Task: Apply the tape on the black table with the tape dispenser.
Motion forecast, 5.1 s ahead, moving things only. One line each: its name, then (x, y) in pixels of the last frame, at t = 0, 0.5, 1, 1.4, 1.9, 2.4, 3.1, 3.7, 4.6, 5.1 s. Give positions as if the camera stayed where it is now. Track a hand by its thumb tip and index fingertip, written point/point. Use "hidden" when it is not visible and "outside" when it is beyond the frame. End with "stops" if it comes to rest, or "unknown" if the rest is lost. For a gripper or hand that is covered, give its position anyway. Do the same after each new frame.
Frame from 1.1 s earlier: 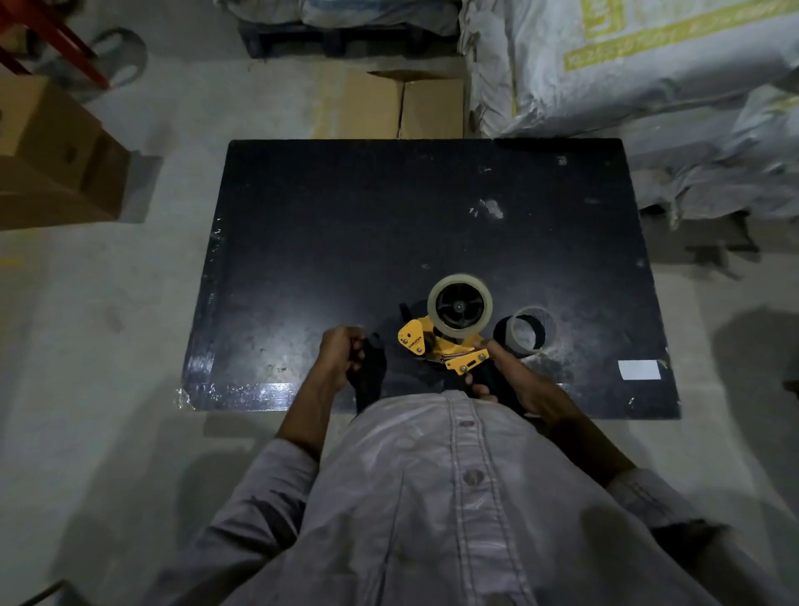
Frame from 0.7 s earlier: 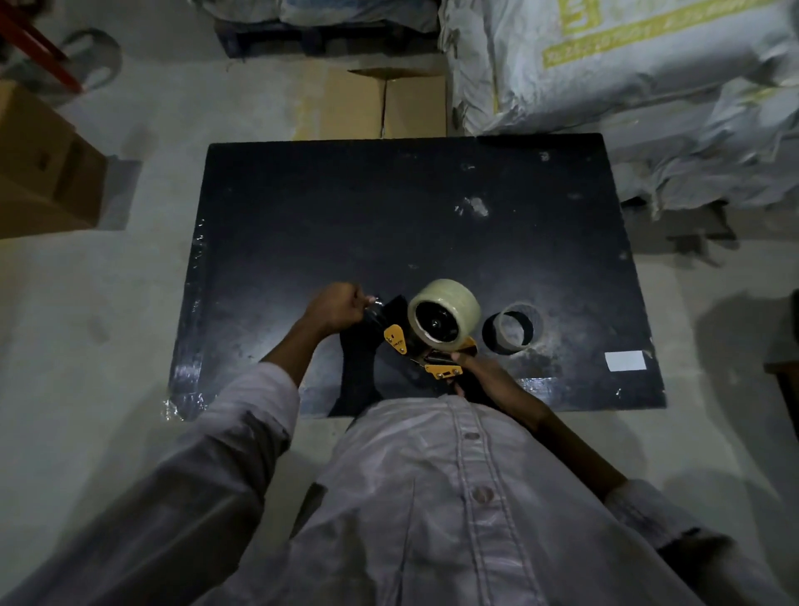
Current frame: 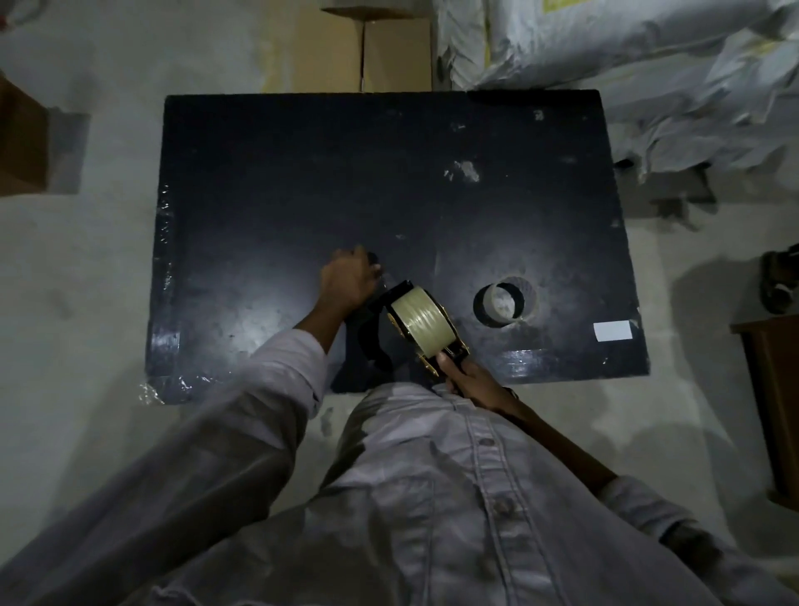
yellow tape dispenser with tape roll: (426, 329) (428, 330) (442, 349) (480, 392) (520, 428) (516, 429) (508, 442) (488, 483) (497, 441) (466, 359)
left hand: (376, 271)/(360, 259) (379, 313)/(380, 280) (386, 318)/(383, 279) (412, 381)/(424, 334) (430, 407)/(449, 353) (439, 410)/(445, 352) (429, 409)/(445, 355) (428, 410)/(447, 360) (387, 433)/(393, 389) (378, 385)/(378, 343)
right hand: (436, 348)/(447, 380) (442, 346)/(445, 367) (461, 369)/(468, 397) (499, 413)/(508, 442) (538, 452)/(538, 478) (531, 453)/(536, 483) (522, 468)/(524, 482) (503, 488)/(525, 479) (526, 450)/(504, 494) (507, 369)/(486, 411)

